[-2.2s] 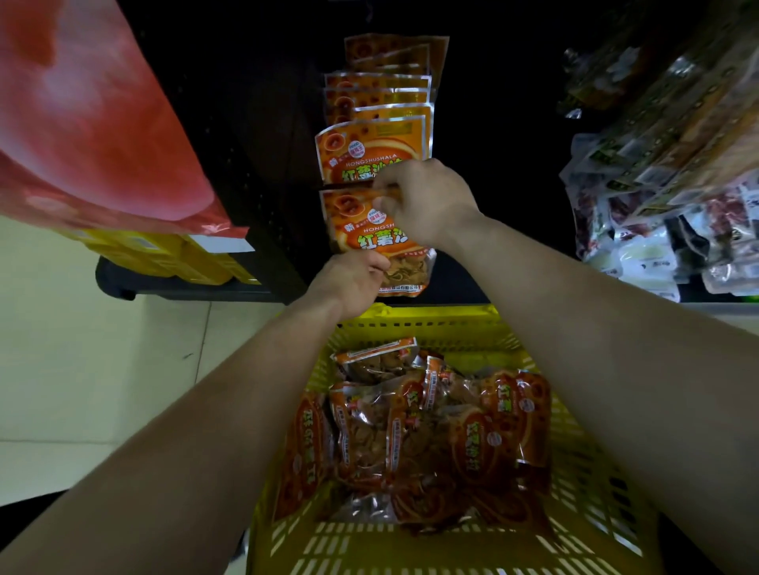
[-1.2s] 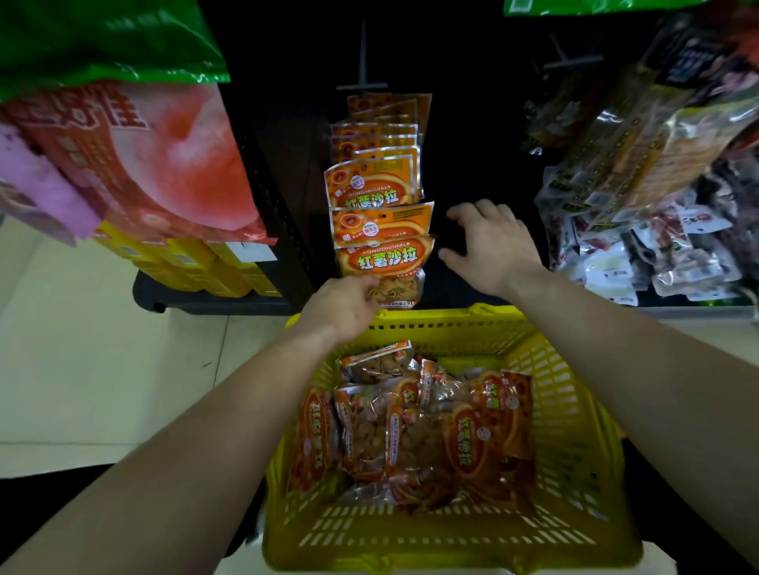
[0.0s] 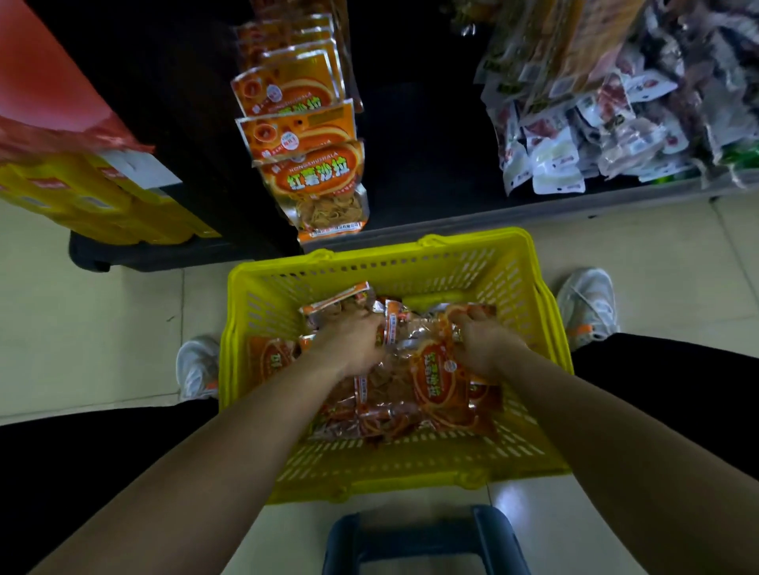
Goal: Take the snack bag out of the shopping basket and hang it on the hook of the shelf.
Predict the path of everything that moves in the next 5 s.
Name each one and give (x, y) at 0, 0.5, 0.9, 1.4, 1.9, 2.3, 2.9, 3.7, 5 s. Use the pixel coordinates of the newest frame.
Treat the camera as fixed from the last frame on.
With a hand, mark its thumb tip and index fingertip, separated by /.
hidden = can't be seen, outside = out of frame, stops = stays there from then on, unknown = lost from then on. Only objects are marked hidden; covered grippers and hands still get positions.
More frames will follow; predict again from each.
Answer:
orange snack bag: (415, 379) (407, 375) (364, 353) (366, 354) (364, 334) (305, 288) (296, 253) (328, 175) hidden
orange snack bag: (436, 326) (436, 326) (443, 350) (435, 361) (443, 346) (454, 302) (374, 299) (389, 252) (364, 218)
left hand: (390, 348)/(383, 320) (406, 354)/(407, 337) (350, 329)/(346, 318) (354, 310)/(349, 327) (346, 296)/(346, 293) (270, 244)/(263, 249) (319, 183)/(275, 230) (354, 196)/(364, 170) (315, 150)/(324, 138)
right hand: (452, 346)/(455, 313) (431, 349)/(416, 334) (461, 330)/(461, 299) (466, 348)/(473, 317) (464, 327)/(443, 314) (493, 272)/(462, 258) (353, 219)/(358, 202) (340, 174)/(380, 140) (410, 146)/(400, 131)

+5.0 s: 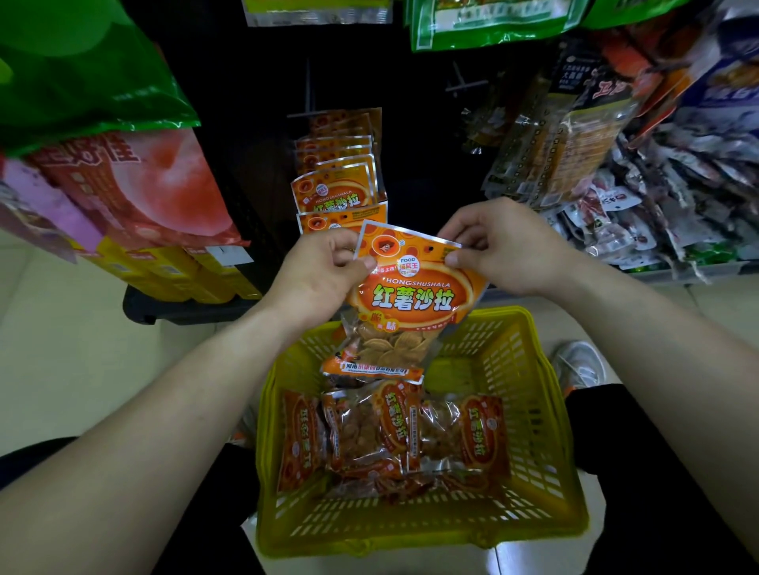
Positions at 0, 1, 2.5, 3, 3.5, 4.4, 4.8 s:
orange snack bag: hidden hidden (412, 111) (429, 103) (429, 103) hidden hidden
orange snack bag: (403, 302) (409, 292) (409, 156) (416, 151) (417, 158) stops
orange snack bag: (372, 424) (372, 424) hidden hidden hidden (379, 416) (383, 402)
left hand: (375, 256)/(381, 247) (387, 257)/(387, 246) (433, 209)/(422, 187) (426, 195)/(412, 163) (460, 209)/(458, 183) (380, 407)/(369, 377) (389, 405)/(374, 398)
right hand: (443, 256)/(437, 248) (443, 248)/(452, 249) (448, 140)/(442, 110) (451, 227)/(444, 211) (480, 267)/(475, 254) (455, 415)/(459, 394) (472, 417)/(471, 409)

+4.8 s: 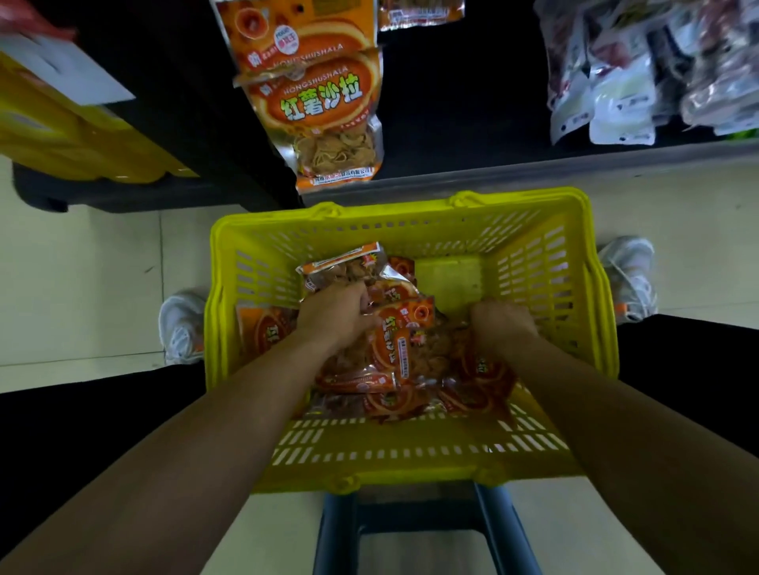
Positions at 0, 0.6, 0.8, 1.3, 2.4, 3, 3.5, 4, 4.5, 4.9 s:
orange snack bag: (374, 311) (376, 289) (359, 260) (396, 164) (360, 164) hidden hidden hidden hidden hidden
orange snack bag: (453, 353) (469, 318) (550, 327) (489, 318) (477, 214) (423, 209) (422, 203) (433, 198) (434, 192) (429, 182)
left hand: (379, 316)/(361, 309) (379, 265)/(384, 261) (346, 209)/(364, 228) (364, 158)/(401, 191) (387, 153)/(414, 121) (353, 53)/(375, 43) (362, 60)/(382, 24) (373, 69)/(383, 35) (365, 6)/(387, 71) outside/(397, 46)
right hand: (480, 329)/(478, 319) (483, 268)/(478, 257) (544, 238)/(566, 212) (510, 137)/(576, 31) outside/(528, 28) outside outside outside outside (470, 48)/(507, 12)

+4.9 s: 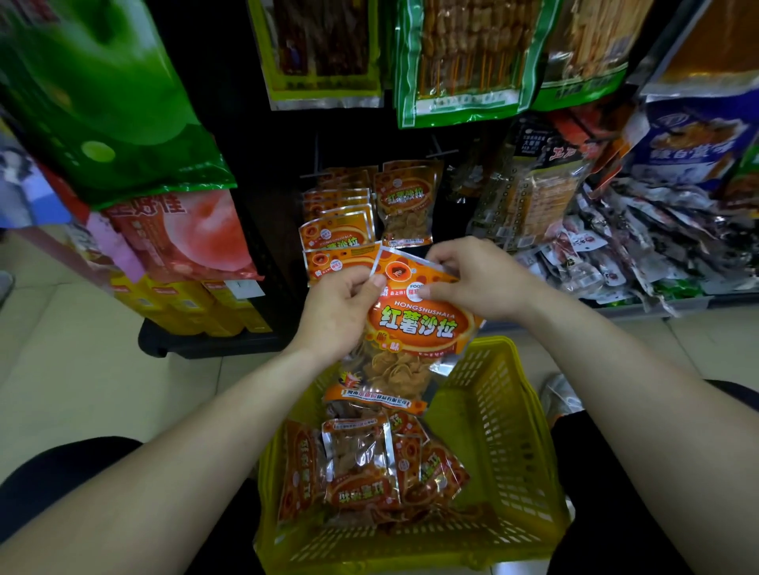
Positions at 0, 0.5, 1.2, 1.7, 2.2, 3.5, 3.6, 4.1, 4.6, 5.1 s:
orange snack bag: (406, 332) (433, 256) (406, 221) (405, 213) (407, 220) stops
orange snack bag: hidden (373, 397) hidden hidden hidden (387, 403) (394, 405) (429, 411) (373, 449) (329, 378)
left hand: (381, 275)/(390, 290) (369, 265)/(369, 251) (424, 261)/(408, 234) (425, 256)/(411, 229) (439, 256)/(426, 227) (360, 410)/(353, 402) (360, 405)/(356, 400) (363, 373)/(357, 355) (358, 420)/(346, 417) (324, 385)/(320, 365)
right hand: (413, 292)/(423, 282) (438, 215)/(439, 203) (415, 193)/(412, 185) (428, 205)/(425, 183) (465, 249)/(460, 223) (417, 420)/(421, 417) (423, 415)/(426, 412) (457, 364)/(448, 360) (402, 382)/(406, 371) (377, 468)/(392, 458)

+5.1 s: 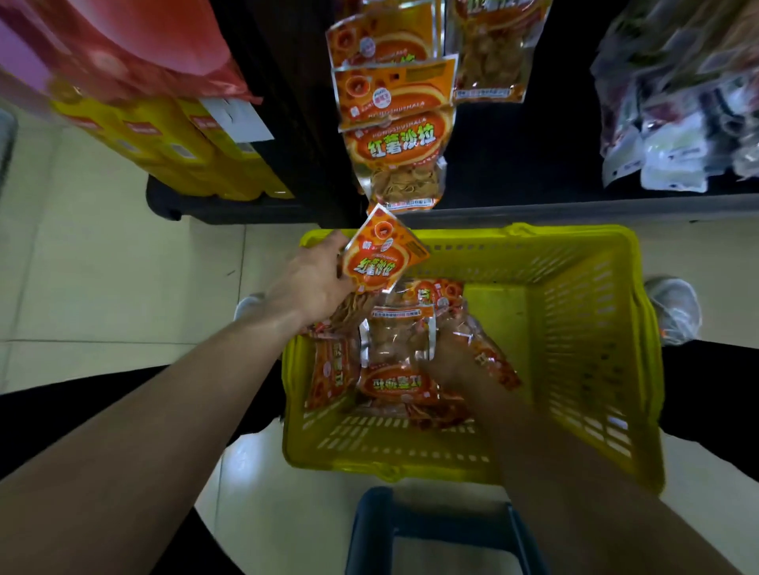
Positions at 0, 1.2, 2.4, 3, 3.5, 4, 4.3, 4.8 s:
orange snack bag: (365, 270) (423, 337) (435, 182) hidden hidden hidden hidden hidden
orange snack bag: (397, 356) (556, 326) (501, 247) (479, 267) (484, 276) (475, 266) (502, 219) (528, 211)
left hand: (359, 272)/(354, 246) (487, 268)/(473, 299) (436, 207)/(462, 186) (444, 182)/(456, 172) (448, 197)/(466, 173) (450, 178)/(468, 170) (474, 234)/(468, 202) (467, 264)/(452, 223)
right hand: (415, 360)/(432, 349) (529, 263)/(558, 199) (526, 176)/(523, 173) (529, 138)/(555, 177) (523, 150)/(552, 180) (502, 178)/(528, 191) (556, 107)/(581, 134) (596, 75)/(607, 107)

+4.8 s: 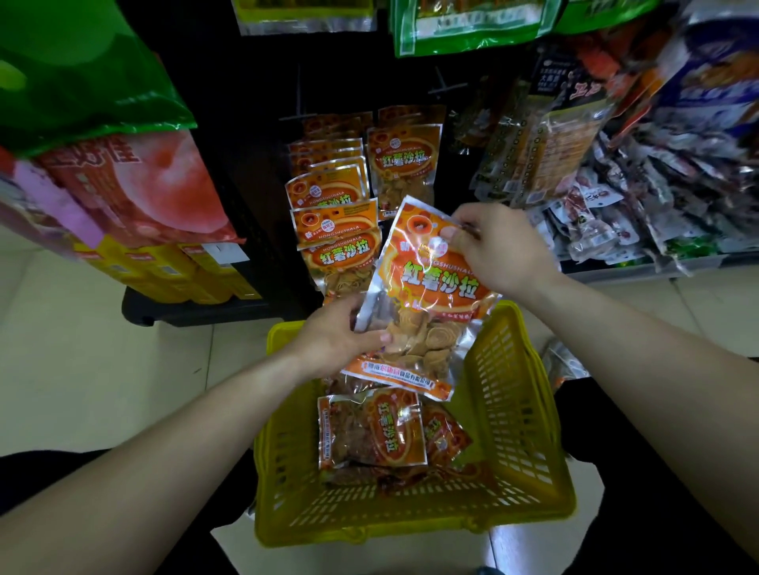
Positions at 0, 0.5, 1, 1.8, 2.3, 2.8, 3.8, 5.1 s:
orange snack bag: (427, 299) (450, 214) (413, 188) (407, 187) (407, 202) stops
orange snack bag: (372, 429) (372, 429) (372, 429) (372, 429) (372, 429) (376, 436) (369, 428) (355, 383)
orange snack bag: (439, 436) (439, 436) (439, 436) (439, 436) (439, 436) (439, 436) (424, 425) (429, 444)
left hand: (393, 337)/(382, 310) (378, 275)/(373, 269) (433, 246)/(422, 225) (429, 234)/(421, 203) (415, 305)/(407, 264) (365, 410)/(361, 375) (363, 390)/(363, 380) (346, 360)/(340, 353)
right hand: (443, 226)/(454, 240) (456, 161)/(457, 163) (415, 156)/(417, 153) (434, 169)/(434, 143) (472, 277)/(470, 252) (419, 398)/(434, 389) (428, 408)/(434, 401) (446, 427)/(439, 423)

